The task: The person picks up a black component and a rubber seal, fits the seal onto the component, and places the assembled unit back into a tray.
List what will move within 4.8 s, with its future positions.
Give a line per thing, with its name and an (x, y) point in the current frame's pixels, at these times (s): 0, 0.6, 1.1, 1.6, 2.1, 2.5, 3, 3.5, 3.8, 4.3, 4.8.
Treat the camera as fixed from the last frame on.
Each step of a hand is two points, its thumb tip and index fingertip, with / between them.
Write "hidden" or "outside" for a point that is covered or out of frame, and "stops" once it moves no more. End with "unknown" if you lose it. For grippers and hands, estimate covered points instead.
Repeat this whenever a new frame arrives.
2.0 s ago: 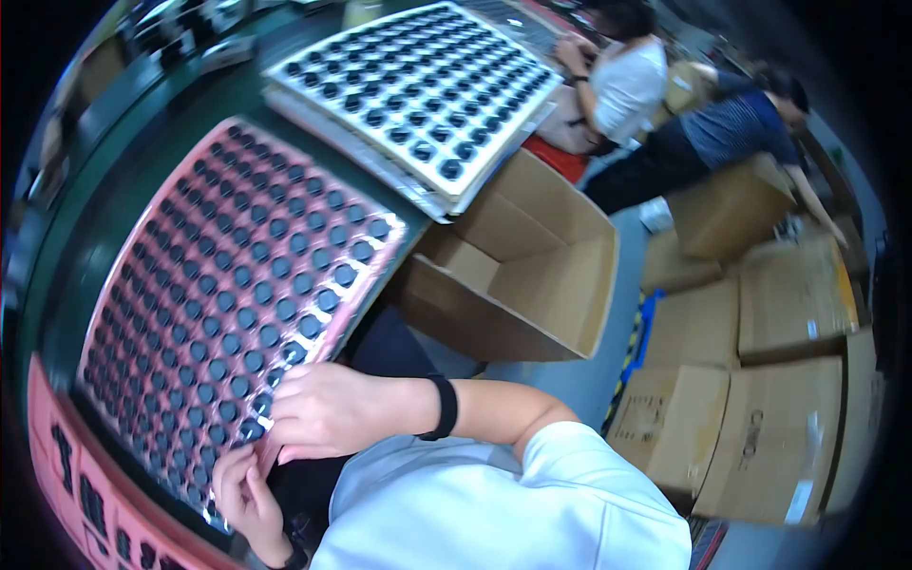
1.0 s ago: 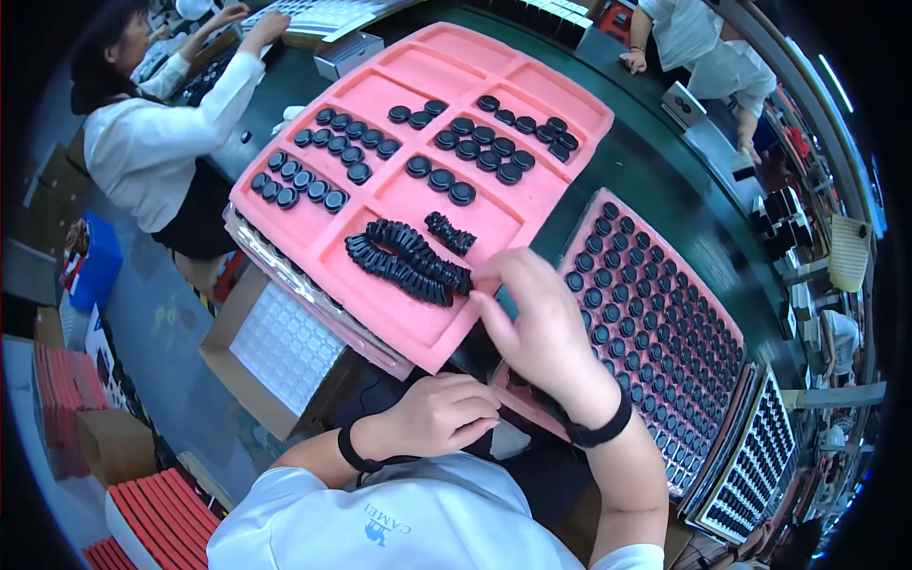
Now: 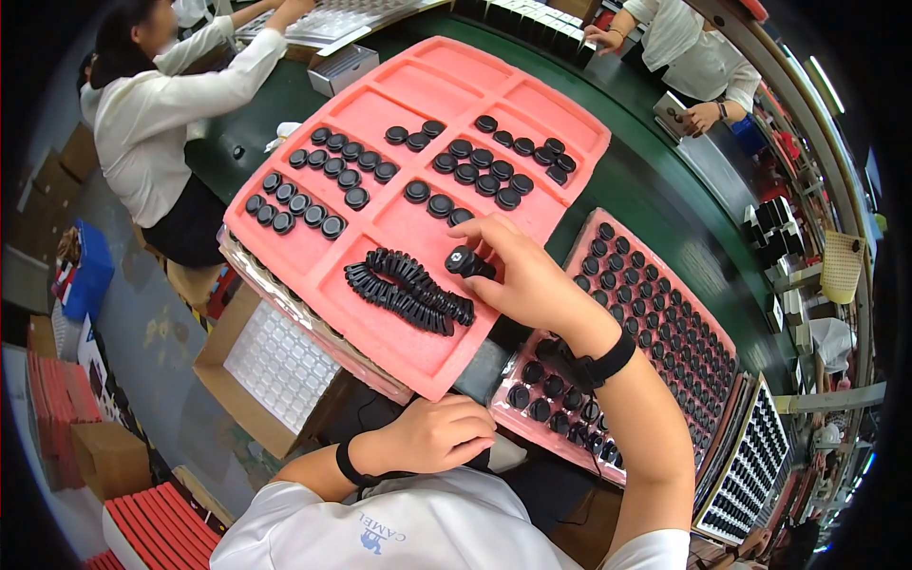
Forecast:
short stack of black clips: (470, 264) (490, 268) (477, 340) (444, 325) (418, 342) (462, 425) hidden hidden hidden hidden (588, 456)
round black component: (460, 217) (460, 217) (460, 217) (460, 217) (464, 220) (482, 296) (575, 464) (584, 477) (584, 466) (598, 466) (600, 462)
left hand: (487, 441)/(487, 435) (467, 416)/(468, 404) (478, 354)/(490, 315) (445, 337)/(441, 290) (427, 361)/(429, 326) (475, 443)/(469, 416) (575, 445)/(565, 445) (585, 461)/(580, 458) (579, 476)/(584, 448) (586, 473)/(596, 444) (596, 468)/(597, 448)
right hand: (474, 278)/(461, 239) (496, 273)/(492, 244) (483, 317)/(450, 325) (477, 339)/(457, 306) (470, 226)/(475, 210) (490, 303)/(497, 278) (585, 488)/(606, 472) (590, 496)/(611, 486) (587, 486)/(607, 474) (594, 485)/(612, 471) (641, 463)/(619, 458)

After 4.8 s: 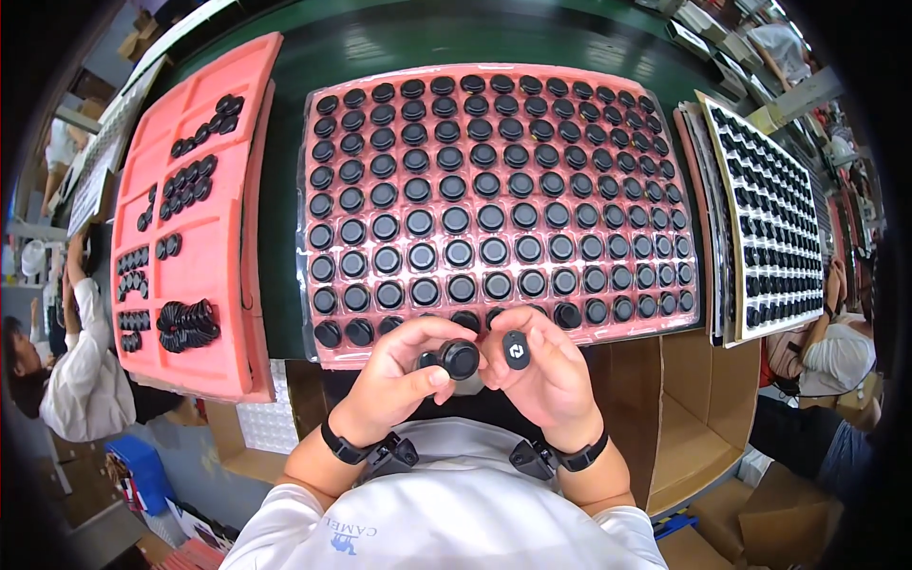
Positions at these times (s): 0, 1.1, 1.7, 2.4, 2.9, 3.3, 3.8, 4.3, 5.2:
short stack of black clips: (429, 362) (427, 391) (427, 397) (424, 394) (417, 393) (414, 396) (441, 412) (407, 394) (400, 396)
round black component: (459, 359) (471, 377) (471, 384) (466, 382) (462, 379) (457, 387) (469, 408) (438, 390) (437, 388)
black oval clip with logo: (516, 349) (485, 376) (484, 384) (476, 380) (468, 378) (469, 390) (502, 407) (495, 377) (472, 376)
left hand: (442, 375)/(462, 337) (470, 404)/(461, 355) (472, 409)/(464, 360) (466, 406)/(457, 359) (458, 401)/(443, 356) (458, 414)/(442, 360) (477, 430)/(473, 381) (442, 421)/(458, 371) (446, 415)/(430, 368)
right hand: (545, 322)/(499, 334) (498, 367)/(486, 348) (487, 383)/(478, 352) (482, 381)/(477, 352) (458, 401)/(470, 349) (456, 412)/(464, 366) (481, 422)/(487, 387) (510, 384)/(479, 363) (472, 369)/(458, 348)

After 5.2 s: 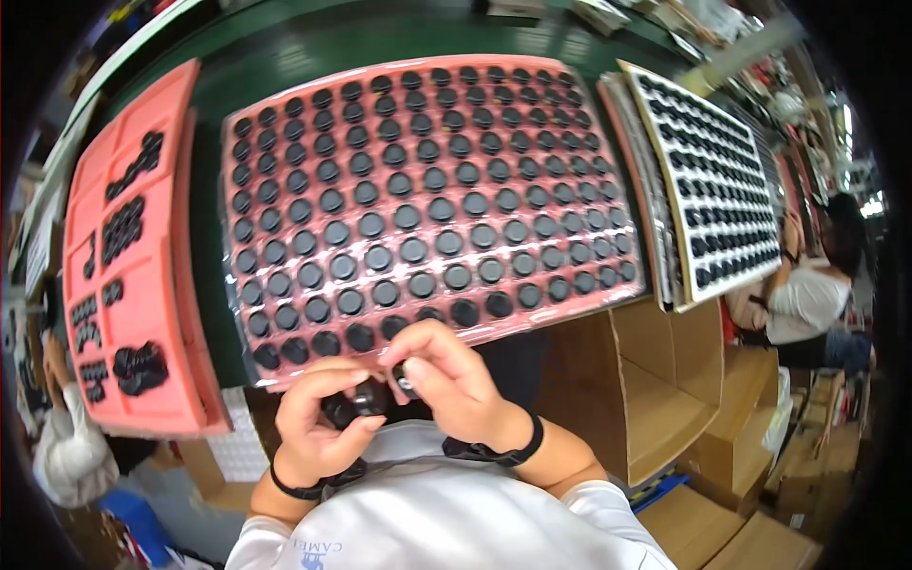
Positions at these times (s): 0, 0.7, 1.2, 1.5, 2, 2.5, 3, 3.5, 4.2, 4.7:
short stack of black clips: (339, 409) (360, 415) (347, 412) (342, 407) (330, 414) (178, 443) (165, 421) (288, 420) (396, 402) (397, 404)
round black component: (370, 398) (394, 399) (380, 396) (375, 399) (365, 398) (187, 407) (181, 395) (170, 399) stops
black oval clip with logo: (405, 380) (425, 385) (396, 392) (392, 398) (389, 405) (386, 412) (383, 415) (383, 417) (498, 343) (485, 350)
left hand: (389, 422)/(362, 378) (405, 416)/(386, 374) (395, 417)/(372, 376) (389, 426)/(368, 374) (380, 421)/(348, 368) (191, 417)/(172, 405) (173, 402)/(159, 396) (298, 430)/(286, 395) (396, 414)/(413, 383) (404, 417)/(427, 386)
right hand: (404, 374)/(387, 354) (409, 389)/(404, 357) (408, 418)/(402, 351) (387, 419)/(385, 371) (380, 419)/(367, 399) (369, 404)/(346, 399) (363, 407)/(343, 402) (362, 416)/(344, 404) (490, 363)/(495, 331) (544, 321)/(551, 300)

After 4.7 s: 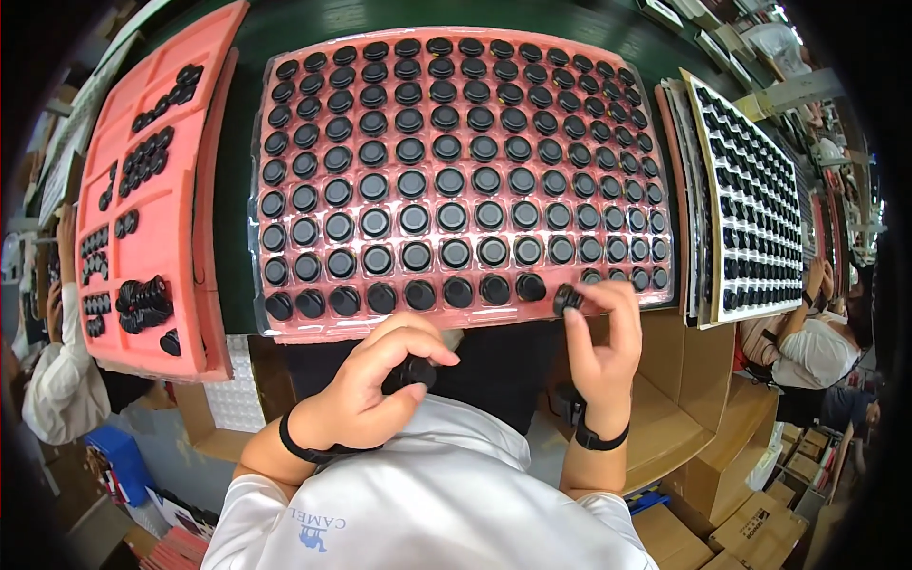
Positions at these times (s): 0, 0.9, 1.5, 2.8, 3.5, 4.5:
short stack of black clips: (413, 373) (387, 354) (389, 367) hidden (377, 380) (429, 351)
round black component: (567, 298) (431, 346) (431, 357) (393, 330) (402, 362) (563, 284)
black oval clip with logo: (511, 330) (479, 340) (469, 354) hidden hidden hidden
left hand: (418, 389)/(448, 359) (423, 367)/(436, 322) (433, 385)/(433, 331) (365, 342)/(353, 286) (375, 336)/(400, 307) (423, 370)/(428, 306)
right hand: (573, 311)/(584, 290) (495, 340)/(468, 313) (466, 363)/(453, 330) (402, 356)/(421, 317) (407, 385)/(405, 358) (545, 307)/(560, 281)

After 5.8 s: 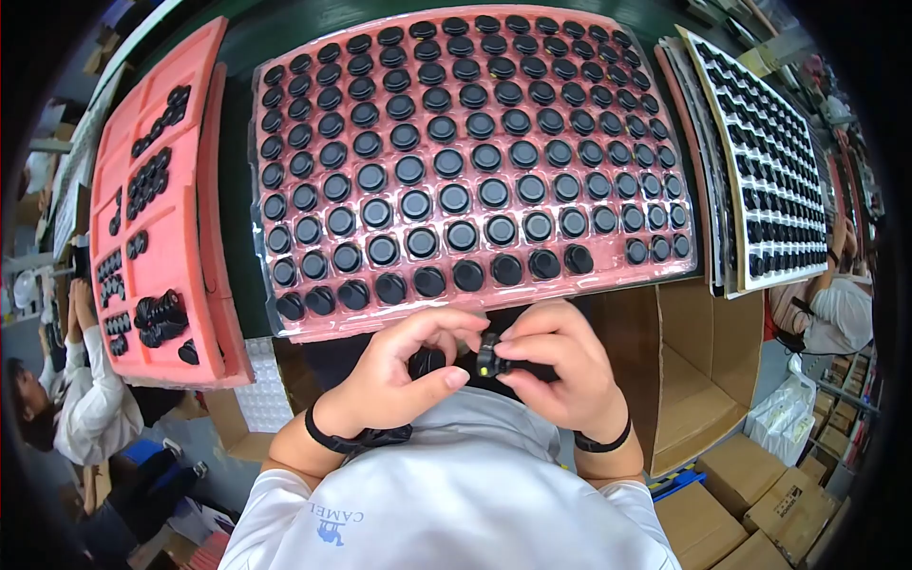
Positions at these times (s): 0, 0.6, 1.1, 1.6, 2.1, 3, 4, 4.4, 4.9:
short stack of black clips: (426, 363) (411, 357) (413, 368) (414, 370) (407, 367) (433, 348) (458, 362) (435, 352) (433, 357)
round black component: (486, 356) (450, 346) (457, 351) (458, 358) (448, 359) (602, 267) (608, 255) stops
round black component: (636, 251) (636, 251) (636, 251) (636, 251) (636, 251) (636, 251) (636, 251) (636, 251) (624, 269)
black oval clip with logo: hidden (506, 326) (473, 345) (473, 355) (483, 348) (607, 266) (610, 254) stops
left hand: (465, 374)/(474, 332) (449, 374)/(451, 318) (457, 377)/(447, 328) (457, 381)/(447, 330) (451, 385)/(443, 331) (441, 367)/(447, 312) (467, 371)/(472, 297) (450, 366)/(475, 325) (463, 364)/(478, 340)
right hand: (511, 364)/(509, 342) (536, 318)/(493, 301) (478, 354)/(469, 313) (487, 345)/(474, 317) (482, 362)/(468, 314) (601, 286)/(613, 261) (482, 380)/(470, 346) (606, 291)/(618, 267) (624, 275)/(633, 261)

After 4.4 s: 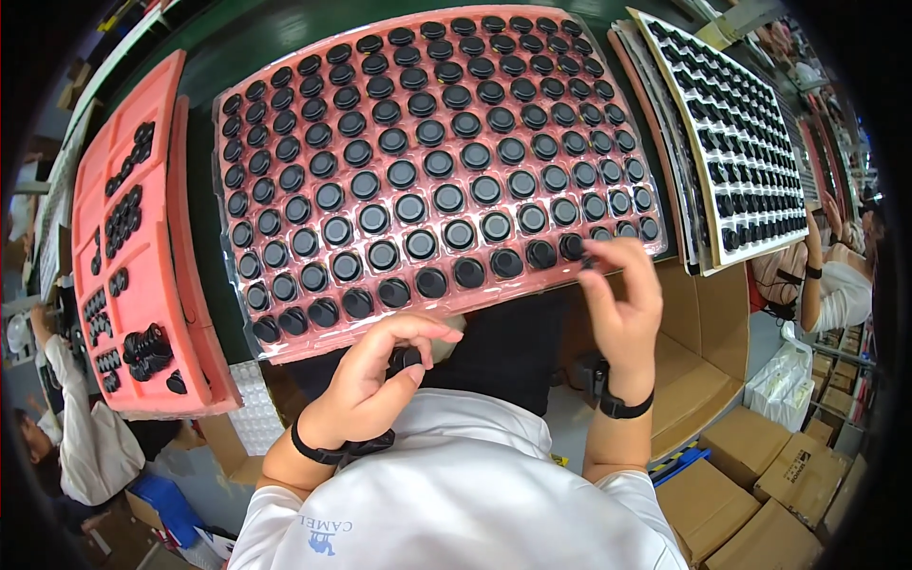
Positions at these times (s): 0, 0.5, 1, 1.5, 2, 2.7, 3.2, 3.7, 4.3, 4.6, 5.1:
short stack of black clips: (405, 362) (403, 367) (395, 360) (392, 356) (394, 365) (393, 368) (387, 364) (402, 383) (422, 351) (435, 351) (441, 354)
round black component: (601, 237) (590, 259) (436, 348) (429, 344) (434, 358) (438, 358) (428, 354) (427, 367) (608, 241) (612, 236) (601, 241)
black oval clip with logo: hidden hidden (460, 341) (469, 333) (447, 355) (467, 349) (446, 352) (436, 366) (611, 240) (615, 234) (603, 239)
left hand: (421, 374)/(440, 331) (434, 371)/(446, 346) (439, 371)/(435, 319) (431, 360)/(429, 319) (439, 377)/(430, 328) (439, 381)/(431, 333) (433, 380)/(425, 319) (407, 348)/(424, 297) (435, 373)/(436, 309) (448, 375)/(442, 309) (456, 380)/(443, 307)
right hand: (572, 283)/(582, 257) (590, 266)/(598, 250) (462, 334)/(454, 320) (490, 319)/(466, 305) (452, 341)/(438, 328) (454, 346)/(442, 329) (445, 385)/(446, 318) (442, 379)/(427, 354) (613, 255)/(617, 235) (620, 247)/(627, 228) (594, 259)/(604, 235)

